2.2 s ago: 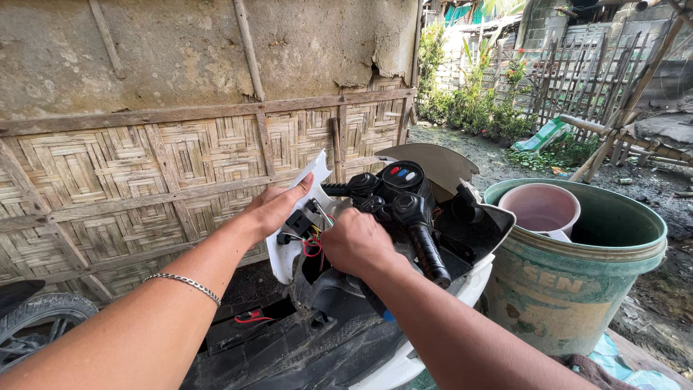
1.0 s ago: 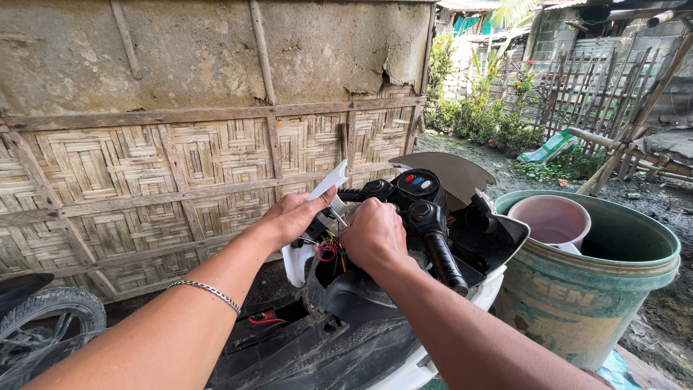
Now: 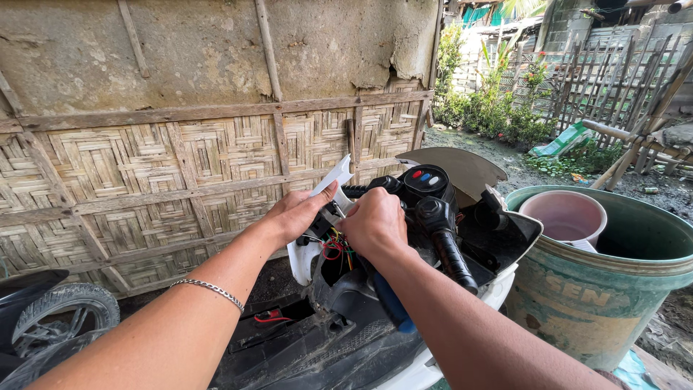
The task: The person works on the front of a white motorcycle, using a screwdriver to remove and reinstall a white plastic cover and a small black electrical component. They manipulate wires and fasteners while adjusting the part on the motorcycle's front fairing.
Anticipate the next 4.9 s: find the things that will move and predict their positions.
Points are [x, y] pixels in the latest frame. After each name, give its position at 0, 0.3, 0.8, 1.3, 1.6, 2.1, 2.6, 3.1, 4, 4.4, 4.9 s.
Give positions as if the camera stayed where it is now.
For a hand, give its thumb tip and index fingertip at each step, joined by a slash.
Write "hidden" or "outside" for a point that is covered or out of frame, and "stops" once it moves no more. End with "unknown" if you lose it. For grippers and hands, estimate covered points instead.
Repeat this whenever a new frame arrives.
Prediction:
blue and black screwdriver: [379, 282] [381, 284] [386, 286] [382, 270] [381, 266] [383, 268] [385, 271] [387, 273] [375, 272] stops
right hand: [339, 227]/[349, 220] [336, 229]/[348, 223] [337, 211]/[352, 215] [331, 202]/[355, 204] [329, 199]/[354, 201] [330, 200]/[353, 204] [335, 200]/[358, 198] [337, 200]/[356, 204] [331, 195]/[357, 202] [333, 201]/[359, 201] [339, 200]/[362, 203]

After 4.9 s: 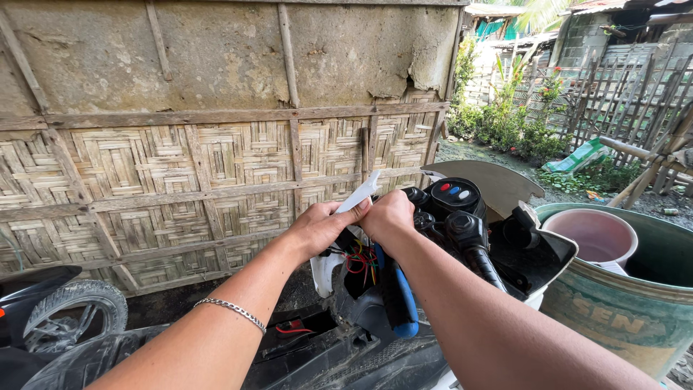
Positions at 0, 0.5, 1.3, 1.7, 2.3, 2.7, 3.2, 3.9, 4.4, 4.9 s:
white plastic cover with wiring: [340, 233] [339, 229] [355, 221] [393, 224] [527, 281] stops
blue and black screwdriver: [393, 284] [394, 282] [394, 297] [427, 315] [550, 374] outside outside outside outside [445, 372]
left hand: [368, 204]/[364, 216] [368, 204]/[365, 213] [376, 221]/[350, 198] [413, 234]/[370, 202] [574, 262]/[500, 248] outside/[605, 313] outside outside [531, 330]/[512, 334] [404, 248]/[400, 259]
right hand: [357, 212]/[380, 216] [363, 219]/[378, 216] [367, 221]/[374, 219] [393, 229]/[400, 233] [494, 258]/[495, 284] [562, 337]/[549, 337] outside outside [479, 374]/[482, 383] [435, 377]/[419, 325]

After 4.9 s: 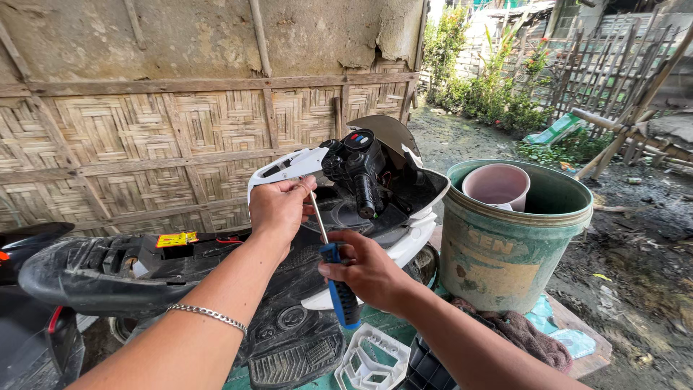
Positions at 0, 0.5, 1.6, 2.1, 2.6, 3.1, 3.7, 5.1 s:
white plastic cover with wiring: [286, 170] [312, 176] [294, 176] stops
blue and black screwdriver: [335, 269] [350, 262] [332, 202] [330, 196] stops
left hand: [313, 181]/[315, 191] [309, 207]/[287, 161] [291, 151]/[294, 161] [301, 160]/[299, 177] [304, 166]/[302, 172] [300, 170]/[301, 164] [288, 169]/[305, 168] [284, 171]/[300, 170]
right hand: [321, 267]/[325, 239] [339, 254]/[344, 234] [321, 203]/[331, 197] [327, 219]/[337, 204] [331, 218]/[333, 199] [329, 221]/[335, 205] [324, 219]/[335, 212] [329, 212]/[338, 217]

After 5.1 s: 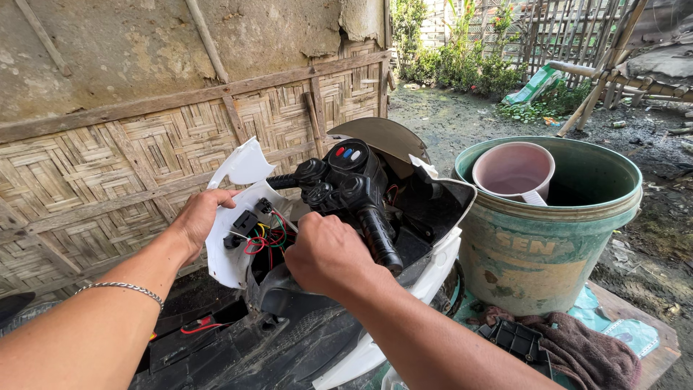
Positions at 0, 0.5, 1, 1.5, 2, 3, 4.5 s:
white plastic cover with wiring: [241, 212] [244, 213] [250, 214] [262, 205] [259, 208] [259, 212] [234, 227]
blue and black screwdriver: [296, 230] [296, 227] [298, 224] [310, 230] [318, 233] stops
left hand: [232, 203]/[251, 195] [235, 204]/[252, 197] [249, 207]/[250, 199] [249, 213]/[245, 186] [228, 232]/[240, 193] [237, 233]/[247, 194] [218, 225]/[226, 220]
right hand: [301, 248]/[313, 250] [305, 257]/[318, 236] [307, 253]/[311, 215] [318, 254]/[314, 216] [326, 244]/[318, 221] [323, 241]/[329, 226] [323, 246]/[328, 242]

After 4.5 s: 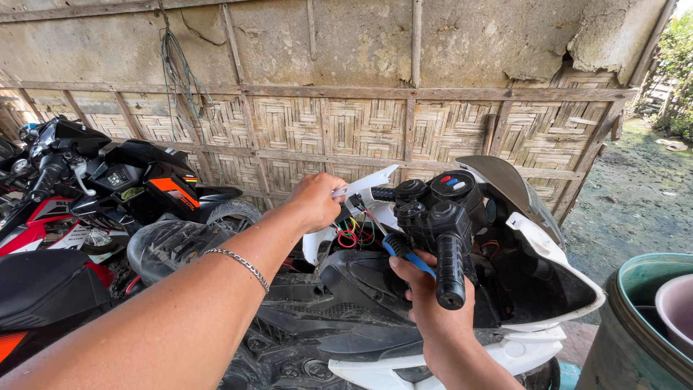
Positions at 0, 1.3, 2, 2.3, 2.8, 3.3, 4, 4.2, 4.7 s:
left hand: [334, 201]/[341, 200] [338, 176]/[351, 186] [339, 176]/[354, 183] [341, 178]/[353, 183] stops
right hand: [394, 259]/[407, 260] [435, 256]/[423, 255] [423, 249]/[409, 262] [415, 245]/[403, 256] [428, 256]/[410, 266] [394, 262]/[406, 268] [408, 249]/[406, 270] [411, 254]/[401, 270] [395, 260]/[417, 268]

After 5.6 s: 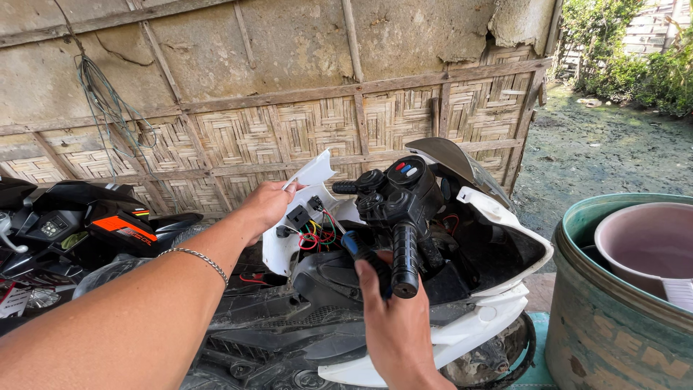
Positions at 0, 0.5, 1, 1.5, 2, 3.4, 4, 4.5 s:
right hand: [363, 262]/[381, 254] [381, 261]/[388, 265] [371, 268]/[385, 246] [363, 263]/[385, 246] [368, 260]/[388, 252] [368, 256]/[389, 247] [376, 270]/[399, 251] [367, 282]/[381, 268]

